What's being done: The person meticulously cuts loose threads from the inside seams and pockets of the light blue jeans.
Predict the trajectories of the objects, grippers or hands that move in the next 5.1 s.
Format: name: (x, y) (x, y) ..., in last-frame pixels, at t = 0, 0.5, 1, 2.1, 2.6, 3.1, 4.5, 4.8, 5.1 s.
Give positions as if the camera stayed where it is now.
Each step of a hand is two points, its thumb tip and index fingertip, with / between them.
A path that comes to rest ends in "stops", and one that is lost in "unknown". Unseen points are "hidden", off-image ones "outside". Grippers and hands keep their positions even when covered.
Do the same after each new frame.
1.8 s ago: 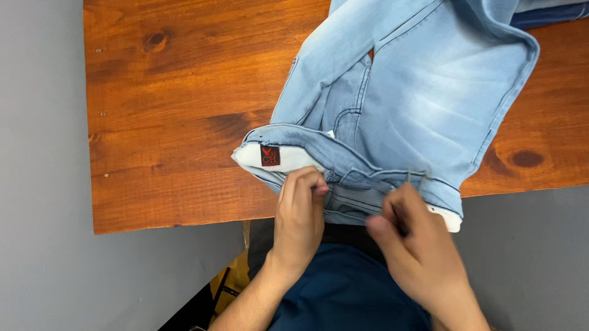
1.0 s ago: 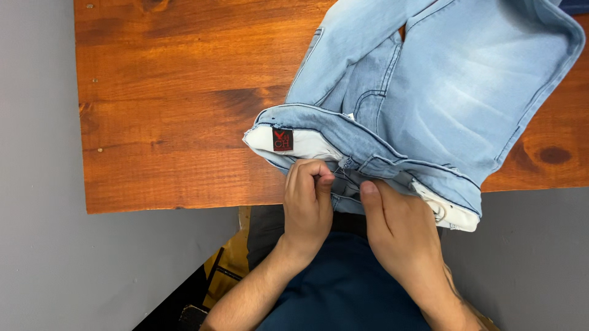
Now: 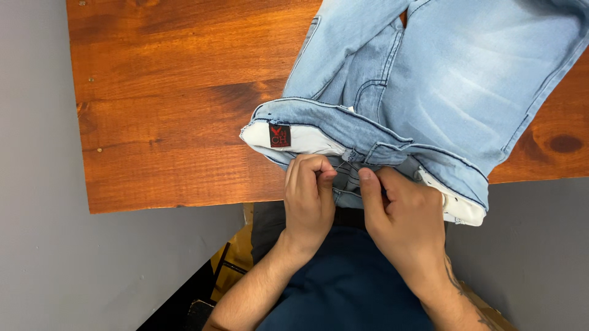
light blue jeans: (394, 103) (395, 101) (391, 99) (421, 64) (429, 73) (408, 78) (412, 88) (422, 86) (413, 91)
blue-handled thread snips: (359, 174) (360, 173) (441, 219) (527, 53) outside (513, 77) (567, 168) (575, 136) (576, 147)
left hand: (329, 177)/(330, 176) (335, 172)/(331, 181) (427, 270)/(432, 274) (372, 116)/(372, 82) (378, 121)/(375, 123) (345, 96)/(333, 101) (353, 129)/(318, 128) (384, 83)/(380, 64) (442, 142)/(410, 114)
right hand: (367, 177)/(383, 211) (367, 171)/(380, 211) (472, 225)/(445, 222) (508, 56)/(464, 64) (564, 39)/(531, 38) (481, 72)/(499, 112) (526, 175)/(527, 181) (520, 145)/(544, 163) (516, 159)/(536, 179)

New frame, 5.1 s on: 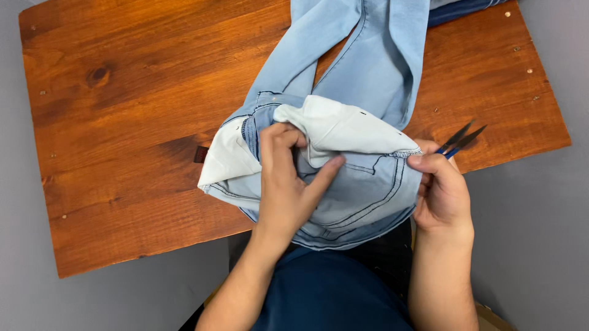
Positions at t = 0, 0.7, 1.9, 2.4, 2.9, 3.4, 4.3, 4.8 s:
blue-handled thread snips: (453, 147) (439, 168) (374, 200) (373, 193) (370, 198) (488, 200) (454, 126) (456, 143)
left hand: (337, 163)/(306, 146) (357, 200)/(357, 200) (352, 188)/(355, 184) (354, 189)/(355, 184) (350, 189)/(352, 185) (449, 314)/(472, 320) (300, 152)/(318, 157) (378, 174)/(395, 153)
right hand: (414, 164)/(434, 178) (392, 177)/(400, 188) (386, 212)/(369, 239) (385, 200)/(381, 233) (379, 206)/(392, 240) (438, 210)/(449, 178) (415, 110)/(424, 153) (430, 121)/(429, 137)

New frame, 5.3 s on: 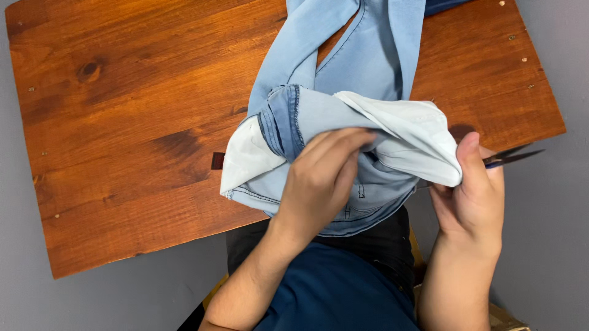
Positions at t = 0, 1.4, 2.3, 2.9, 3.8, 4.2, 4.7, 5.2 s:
light blue jeans: (341, 115) (344, 108) (352, 108) (359, 108) (360, 112) stops
blue-handled thread snips: (502, 158) (377, 140) (391, 107) (398, 108) (421, 144) (348, 188) (343, 184) (365, 184)
left hand: (352, 152)/(372, 141) (229, 139)/(250, 138) (324, 167)/(290, 130) (323, 161)/(322, 160) (321, 168)/(323, 168) (325, 165)/(325, 170) (316, 172)/(321, 172) (329, 175)/(324, 170)
right hand: (473, 140)/(464, 103) (352, 128)/(322, 132) (374, 97)/(376, 132) (380, 102)/(374, 129) (417, 143)/(410, 188) (360, 193)/(354, 223) (353, 186)/(353, 217) (378, 175)/(379, 219)

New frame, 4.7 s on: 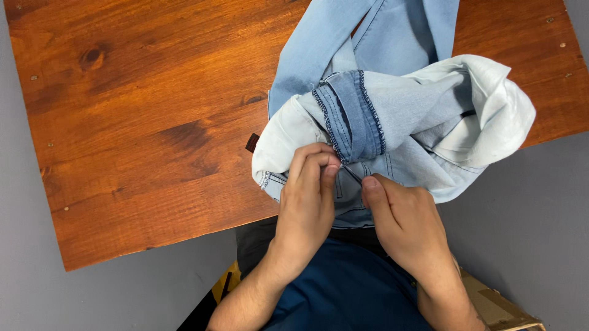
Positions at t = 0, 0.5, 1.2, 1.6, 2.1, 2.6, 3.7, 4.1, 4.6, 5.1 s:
blue-handled thread snips: (359, 180) (383, 181) (364, 177) (358, 179) (353, 179) (347, 182) (346, 183) (347, 178) (452, 251) (440, 196)
left hand: (331, 169)/(336, 168) (345, 171)/(340, 166) (336, 176)/(337, 177) (335, 177)/(334, 178) (336, 179)/(338, 178) (334, 178)/(333, 180) (330, 174)/(329, 179) (329, 176)/(330, 178) (401, 262)/(393, 269) (372, 194)/(367, 195)
right hand: (371, 184)/(369, 216) (398, 173)/(397, 218) (375, 174)/(383, 211) (367, 178)/(383, 214) (358, 184)/(373, 217) (355, 184)/(369, 218) (354, 186)/(369, 220) (354, 180)/(364, 217) (475, 264)/(469, 281) (432, 204)/(423, 199)

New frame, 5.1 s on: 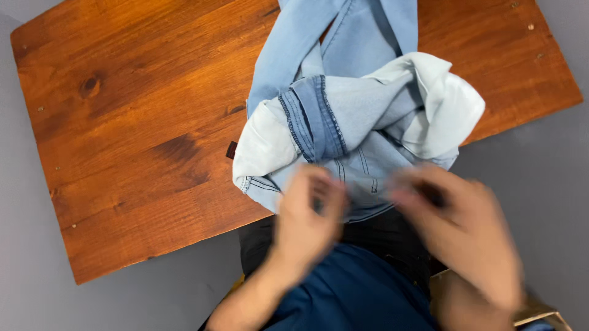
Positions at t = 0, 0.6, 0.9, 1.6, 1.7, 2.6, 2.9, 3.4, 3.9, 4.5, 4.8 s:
light blue jeans: (342, 109) (338, 102) (337, 101) (336, 106) (338, 105) (352, 103) (350, 103) (349, 104) (339, 106) (338, 100) (333, 97)
blue-handled thread snips: (425, 191) (384, 91) (379, 86) (367, 101) (376, 126) (333, 171) (325, 173) (323, 172) (336, 159) (356, 137) (360, 101)
left hand: (348, 194)/(344, 194) (318, 162)/(316, 165) (311, 162)/(305, 170) (303, 160)/(306, 160) (304, 163)/(306, 161) (314, 169)/(314, 168) (312, 173)/(312, 173) (309, 171)/(311, 174) (442, 273)/(514, 279) (314, 154)/(303, 155) (301, 149)/(303, 149)
right hand: (417, 200)/(409, 196) (341, 86)/(362, 125) (340, 77)/(359, 120) (339, 101)/(348, 132) (364, 135)/(349, 148) (346, 176)/(353, 208) (335, 182)/(345, 204) (333, 178)/(349, 206) (585, 256)/(543, 259) (316, 118)/(343, 167) (324, 90)/(349, 139)

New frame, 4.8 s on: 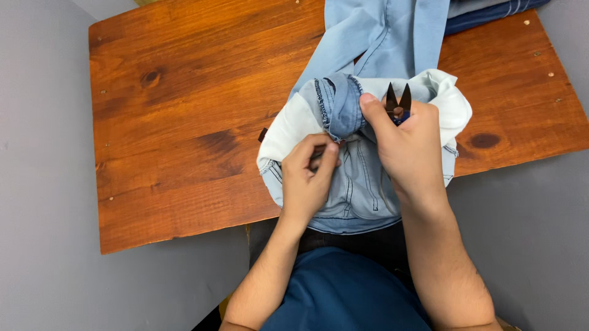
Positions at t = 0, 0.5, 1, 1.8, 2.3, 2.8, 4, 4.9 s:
light blue jeans: (364, 112) (374, 112) (372, 113) (371, 116) (375, 117) (375, 119) (373, 121) (370, 119)
blue-handled thread snips: (398, 109) (448, 105) (427, 141) (420, 135) (420, 127) (423, 142) (434, 119) (450, 170)
left hand: (335, 149)/(337, 150) (336, 130)/(331, 100) (351, 127)/(350, 127) (348, 151)/(336, 130) (355, 122)/(363, 122) (356, 104)/(352, 123) (383, 173)/(358, 160) (364, 166)/(366, 166)
right hand: (366, 98)/(385, 139) (419, 87)/(427, 126) (381, 149)/(400, 124) (387, 133)/(382, 145) (397, 121)/(391, 145) (392, 133)/(403, 166) (410, 103)/(414, 144) (433, 161)/(427, 180)

